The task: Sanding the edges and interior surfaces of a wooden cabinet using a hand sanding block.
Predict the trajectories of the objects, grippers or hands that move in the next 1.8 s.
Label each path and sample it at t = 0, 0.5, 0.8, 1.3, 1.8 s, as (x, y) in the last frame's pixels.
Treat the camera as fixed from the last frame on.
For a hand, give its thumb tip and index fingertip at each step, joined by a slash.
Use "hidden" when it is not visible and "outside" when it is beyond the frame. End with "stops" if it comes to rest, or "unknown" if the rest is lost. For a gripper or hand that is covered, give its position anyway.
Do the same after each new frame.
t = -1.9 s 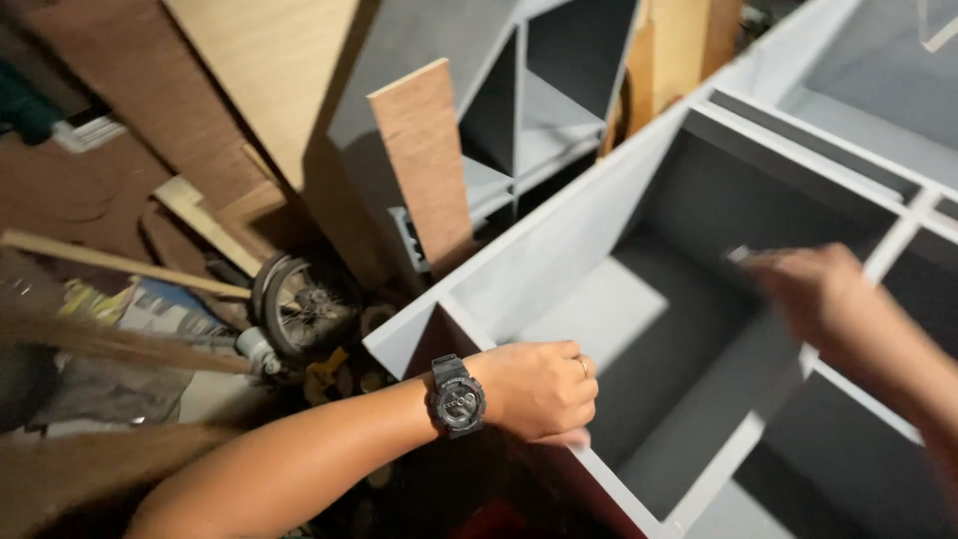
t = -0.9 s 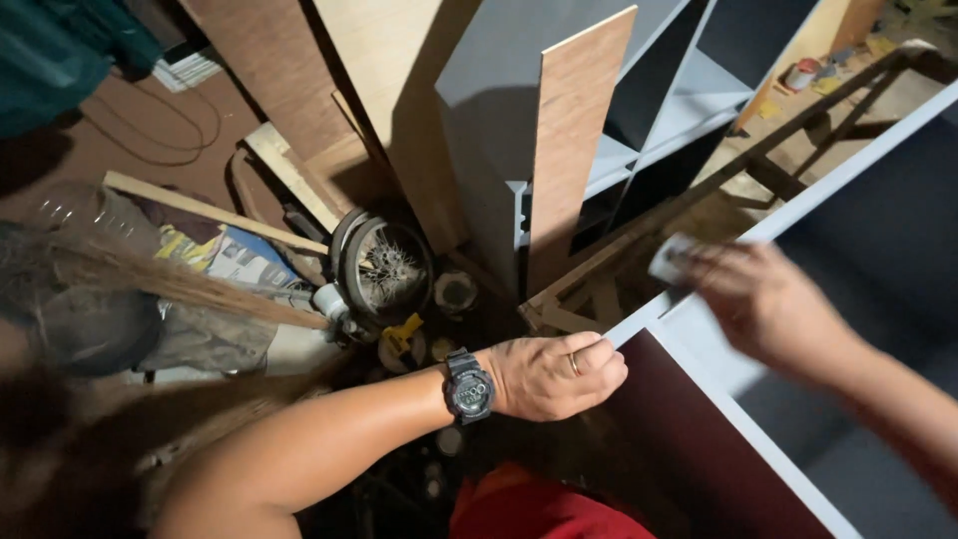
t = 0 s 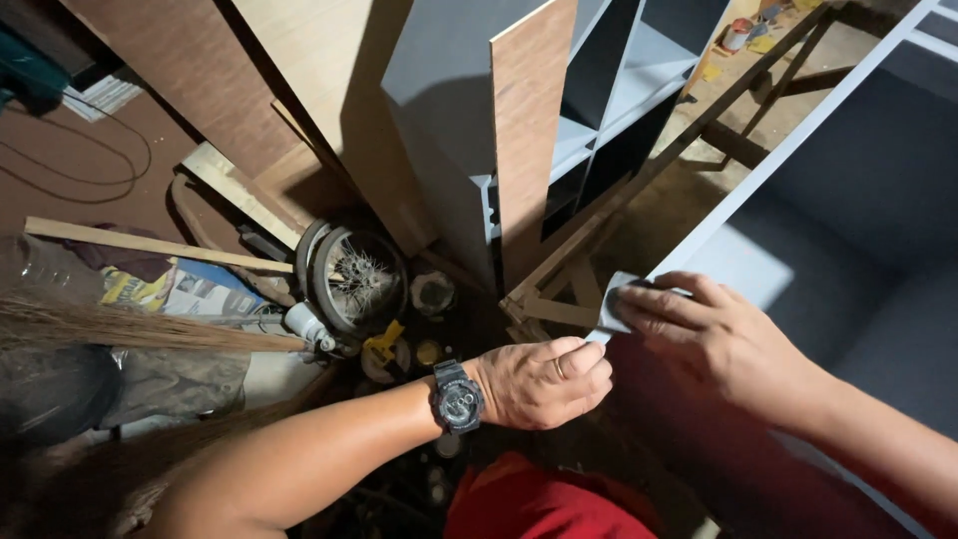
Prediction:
folded sandpaper with yellow backing: (620, 301) (633, 277) (628, 275) (677, 232) (732, 174)
left hand: (596, 391)/(607, 379) (520, 401)/(538, 398) (525, 394)/(537, 393) (584, 419)/(595, 423) (675, 387)/(689, 342)
right hand: (645, 348)/(617, 314) (662, 315)/(629, 287) (695, 316)/(655, 289) (721, 255)/(721, 273) (771, 198)/(726, 179)

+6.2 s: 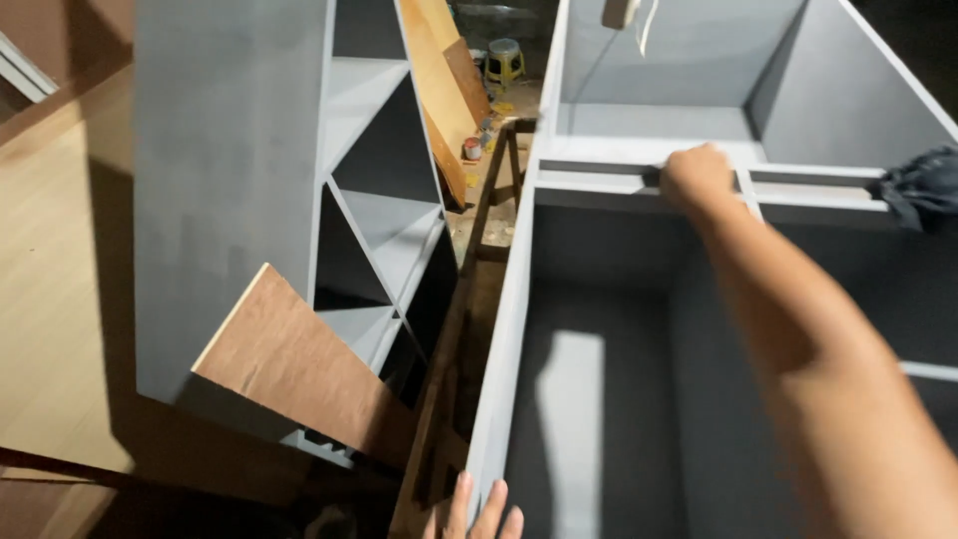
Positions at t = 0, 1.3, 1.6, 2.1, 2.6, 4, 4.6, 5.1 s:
folded sandpaper with yellow backing: (653, 177) (657, 406) (630, 433) (587, 428) (420, 499) hidden hidden hidden
left hand: (510, 535)/(518, 505) outside/(454, 483) outside/(471, 493) outside/(463, 520) outside outside outside outside
right hand: (672, 176)/(676, 173) (687, 421)/(711, 436) (659, 447)/(671, 456) (617, 448)/(596, 434) (458, 503)/(430, 517) (472, 507)/(477, 508) (489, 380)/(501, 393) (519, 263)/(517, 266)

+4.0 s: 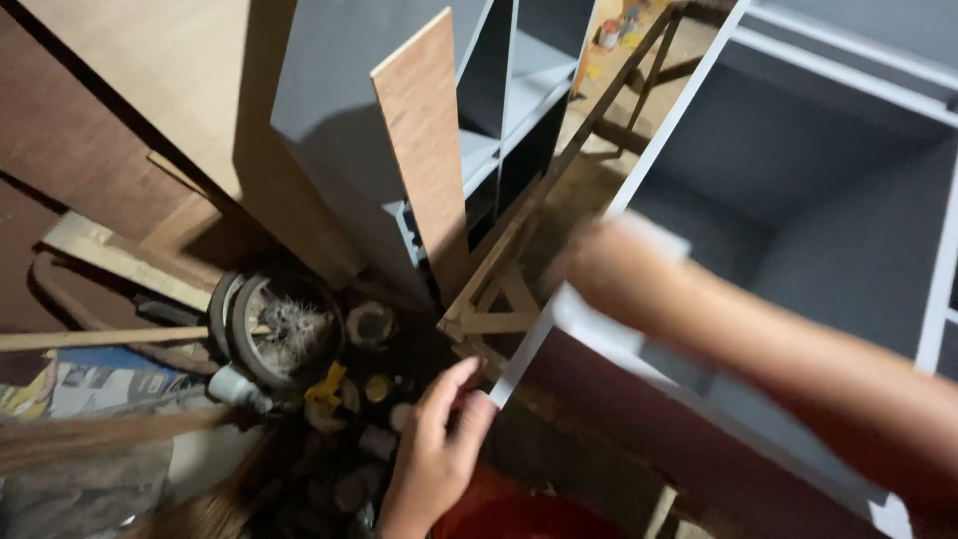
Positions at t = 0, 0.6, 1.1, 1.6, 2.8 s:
left hand: (479, 396)/(480, 363) (527, 396)/(508, 348) (555, 358)/(545, 301) (561, 334)/(556, 281) unknown
right hand: (569, 284)/(570, 289) (610, 201)/(615, 218) (674, 113)/(667, 118) (670, 95)/(678, 89) (688, 65)/(691, 67)

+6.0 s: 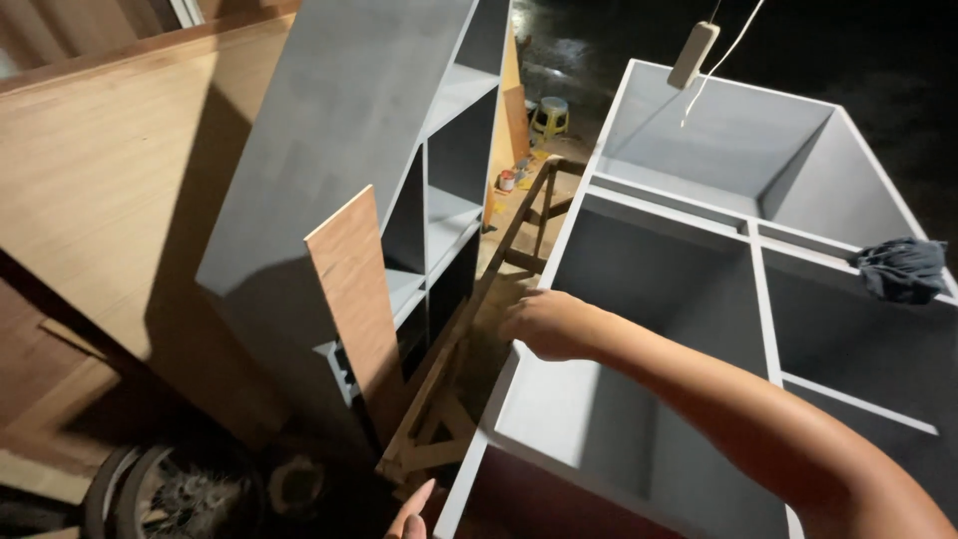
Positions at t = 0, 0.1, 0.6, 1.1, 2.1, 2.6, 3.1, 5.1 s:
folded sandpaper with yellow backing: hidden hidden hidden hidden hidden hidden (536, 333) (581, 216)
right hand: (533, 324)/(501, 342) (528, 351)/(499, 366) (537, 341)/(490, 368) (489, 471)/(443, 493) (507, 426)/(468, 452) (546, 305)/(537, 321) (562, 309)/(543, 316) (587, 206)/(593, 212)

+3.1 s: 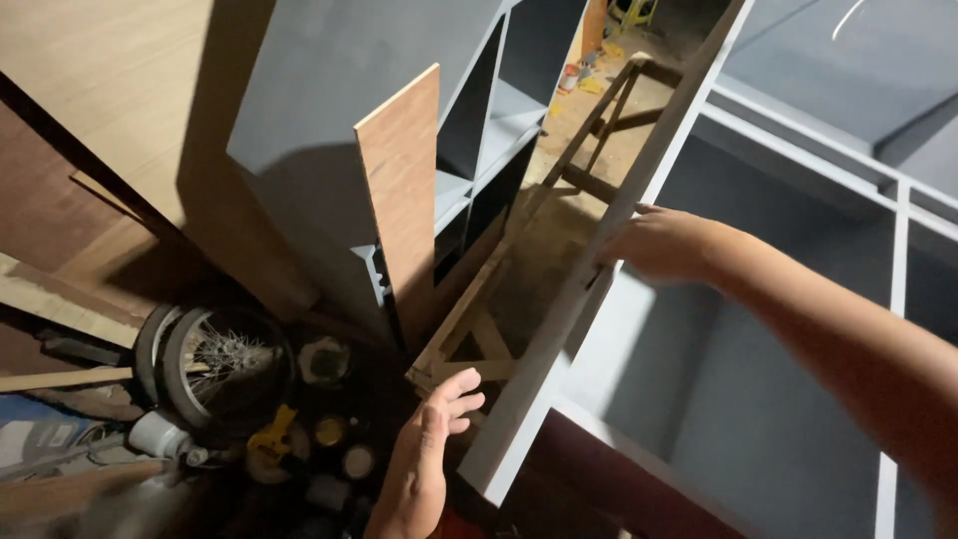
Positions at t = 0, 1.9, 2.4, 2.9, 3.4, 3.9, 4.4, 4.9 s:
folded sandpaper with yellow backing: (597, 274) (673, 141) (674, 137) (643, 189) (535, 385) (461, 347) (484, 385) (494, 417)
right hand: (635, 253)/(610, 256) (684, 129)/(689, 138) (682, 127)/(690, 135) (657, 174)/(655, 183) (579, 349)/(524, 379) (498, 326)/(452, 311) (488, 384)/(455, 378) (483, 517)/(459, 528)

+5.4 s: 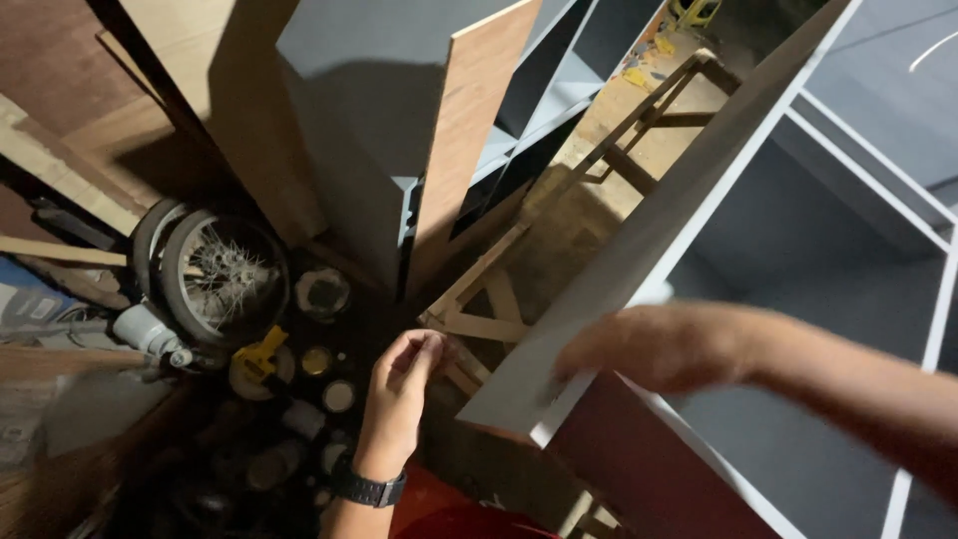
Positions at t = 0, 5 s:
folded sandpaper with yellow backing: (551, 389) (639, 240)
left hand: (436, 340)/(449, 345) (483, 357)/(516, 355)
right hand: (638, 346)/(556, 379) (636, 249)/(657, 236)

